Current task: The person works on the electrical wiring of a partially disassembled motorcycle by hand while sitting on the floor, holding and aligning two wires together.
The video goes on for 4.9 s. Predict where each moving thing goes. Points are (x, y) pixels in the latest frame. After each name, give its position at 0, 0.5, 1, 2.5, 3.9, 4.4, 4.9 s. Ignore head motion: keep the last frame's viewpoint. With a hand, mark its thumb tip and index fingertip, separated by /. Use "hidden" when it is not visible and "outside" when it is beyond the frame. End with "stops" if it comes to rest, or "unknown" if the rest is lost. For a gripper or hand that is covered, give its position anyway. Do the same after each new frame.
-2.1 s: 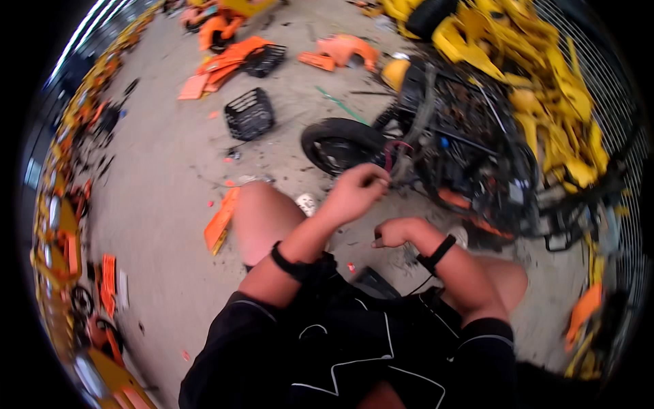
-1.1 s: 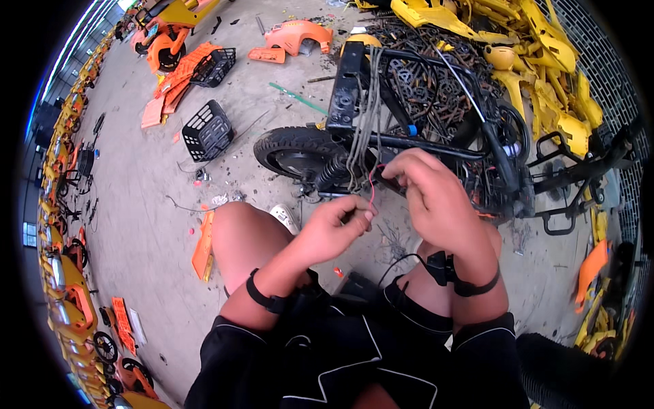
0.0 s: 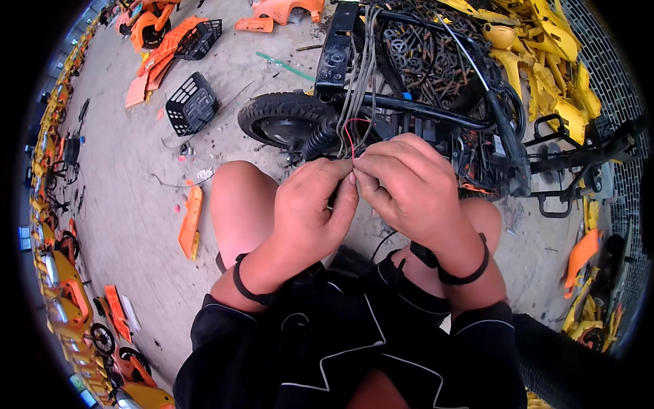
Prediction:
thin red wire with bare metal strands: (352, 145) (350, 152) (353, 148) (342, 152) (280, 171) (276, 163) (284, 164)
left hand: (352, 180)/(353, 170) (347, 186)/(348, 175) (344, 179)/(349, 169) (335, 172)/(337, 167) (201, 132)/(208, 124) (180, 138)/(186, 129) (140, 162)/(141, 155)
right hand: (363, 178)/(364, 162) (357, 181)/(363, 168) (382, 156)/(383, 148) (365, 165)/(373, 163) (339, 158)/(308, 195) (357, 179)/(346, 187) (397, 165)/(396, 172)

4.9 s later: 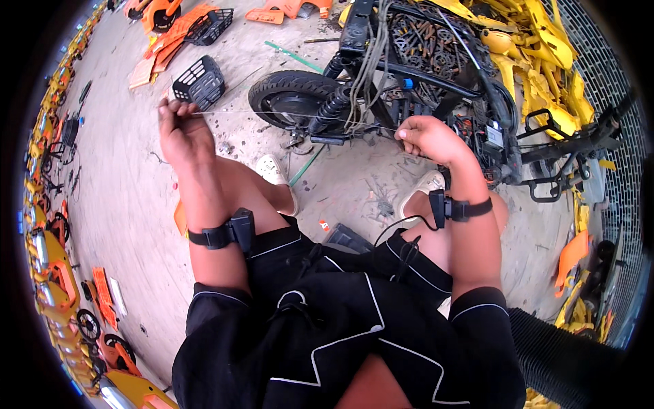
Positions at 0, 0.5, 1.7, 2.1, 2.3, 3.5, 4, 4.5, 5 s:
thin red wire with bare metal strands: (301, 120) (320, 92) (411, 110) (409, 102) (402, 97) (406, 133) (396, 129) (391, 131) (385, 133)
left hand: (161, 108)/(164, 101) (177, 38)/(193, 31) (399, 139)/(399, 148) (384, 124)/(389, 137) (374, 112)/(380, 124) (394, 167)/(394, 179) (393, 166)/(393, 168) (382, 176)/(392, 179) (376, 179)/(386, 179)
right hand: (400, 134)/(399, 141) (390, 123)/(380, 127) (427, 74)/(404, 72) (440, 61)/(406, 73) (441, 68)/(412, 94) (427, 109)/(424, 108) (402, 121)/(401, 120) (398, 124)/(397, 120) (392, 126)/(394, 126)

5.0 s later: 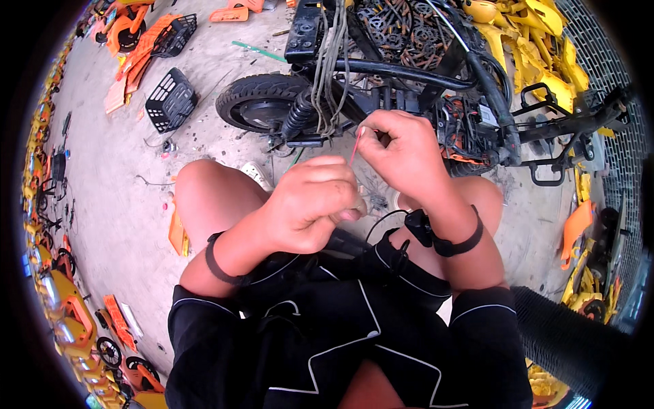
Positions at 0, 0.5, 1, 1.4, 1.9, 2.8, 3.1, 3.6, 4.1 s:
thin red wire with bare metal strands: (355, 150) (357, 165) (323, 147) (327, 145) (332, 155) (336, 157) (339, 152) (332, 154) (332, 154)
left hand: (347, 212)/(358, 213) (321, 234)/(339, 234) (303, 197)/(316, 191) (309, 190)/(318, 188) (325, 200)/(333, 197) (325, 210)/(355, 199) (327, 213)/(354, 203) (310, 218)/(341, 206) (312, 215)/(341, 205)
right hand: (363, 137)/(366, 135) (387, 107)/(384, 112) (345, 165)/(344, 156) (348, 165)/(336, 141) (351, 155)/(342, 152) (340, 147)/(342, 152) (345, 139)/(347, 140) (348, 129)/(346, 130) (350, 127)/(347, 128)

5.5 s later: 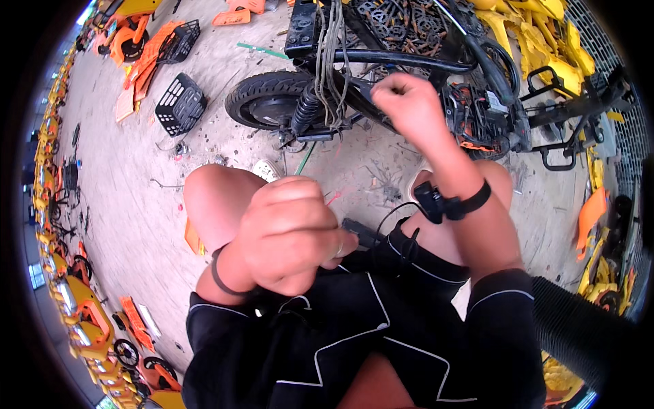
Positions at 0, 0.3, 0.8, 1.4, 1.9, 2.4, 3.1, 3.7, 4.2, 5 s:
thin red wire with bare metal strands: (336, 195) (310, 135) (323, 124) (328, 114) (344, 153) (349, 157) (334, 162) (318, 148) (318, 144) (321, 135)
left hand: (326, 233)/(344, 230) (278, 180)/(295, 173) (255, 153)/(292, 156) (294, 141)/(315, 145) (342, 192)/(349, 189) (346, 194)/(355, 189) (322, 204)/(346, 194) (319, 212)/(339, 199) (313, 207)/(333, 204) (274, 227)/(276, 223)
right hand: (377, 91)/(375, 93) (362, 131)/(366, 135) (331, 169)/(311, 125) (393, 126)/(386, 57) (356, 162)/(342, 151) (362, 163)/(352, 156) (342, 162)/(341, 158) (336, 148)/(333, 148) (342, 134)/(340, 133) (377, 112)/(376, 117)

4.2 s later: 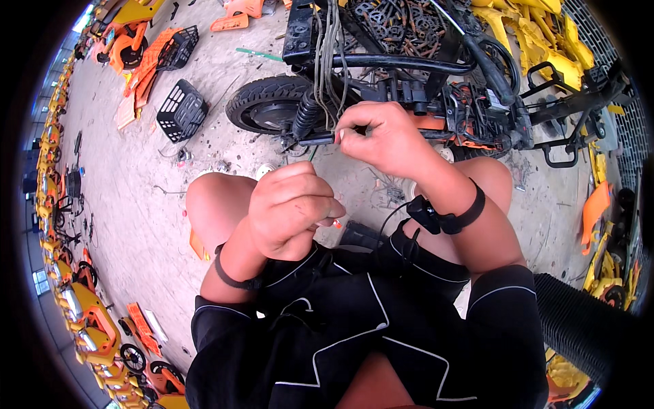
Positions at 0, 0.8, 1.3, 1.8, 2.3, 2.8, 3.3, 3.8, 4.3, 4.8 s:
thin red wire with bare metal strands: (321, 149) (323, 141) (324, 135) (328, 113) (352, 101) (355, 94) (371, 100) (388, 97) (412, 136) (399, 187)
left hand: (316, 213)/(337, 209) (279, 234)/(280, 230) (262, 129)/(292, 133) (285, 122)/(312, 133) (316, 137)/(329, 141) (302, 129)/(314, 128) (321, 140)/(323, 133) (319, 134)/(314, 121) (365, 187)/(375, 134) (359, 182)/(415, 177)
right hand: (344, 139)/(342, 137) (379, 116)/(378, 120) (350, 187)/(333, 145) (352, 99)/(342, 106) (392, 66)/(379, 64) (417, 64)/(407, 60) (421, 70)/(427, 77) (460, 46)/(481, 91) (456, 120)/(479, 110) (386, 185)/(396, 171)

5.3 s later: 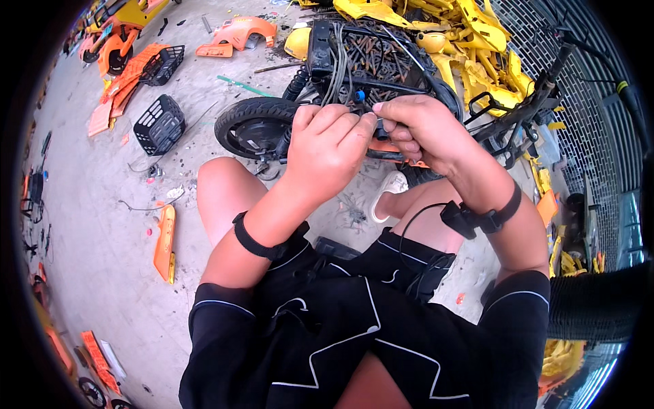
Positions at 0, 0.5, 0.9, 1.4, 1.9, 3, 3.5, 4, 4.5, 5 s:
thin red wire with bare metal strands: (376, 116) (370, 138) (370, 142) (373, 136) (369, 156) (321, 117) (327, 100) (320, 127) (337, 115) (333, 120)
left hand: (364, 133)/(371, 120) (363, 137)/(365, 138) (364, 149)/(364, 148) (359, 146)/(363, 134) (363, 157)/(367, 167) (295, 97)/(307, 96) (302, 97)/(308, 97) (315, 106)/(316, 104) (315, 112)/(317, 110) (323, 110)/(324, 107)
right hand: (378, 106)/(391, 128) (390, 153)/(376, 107) (390, 152)/(384, 139) (392, 147)/(381, 131) (396, 155)/(381, 151) (330, 126)/(332, 118) (350, 102)/(344, 103) (324, 147)/(322, 143) (357, 121)/(356, 122) (339, 130)/(337, 129)

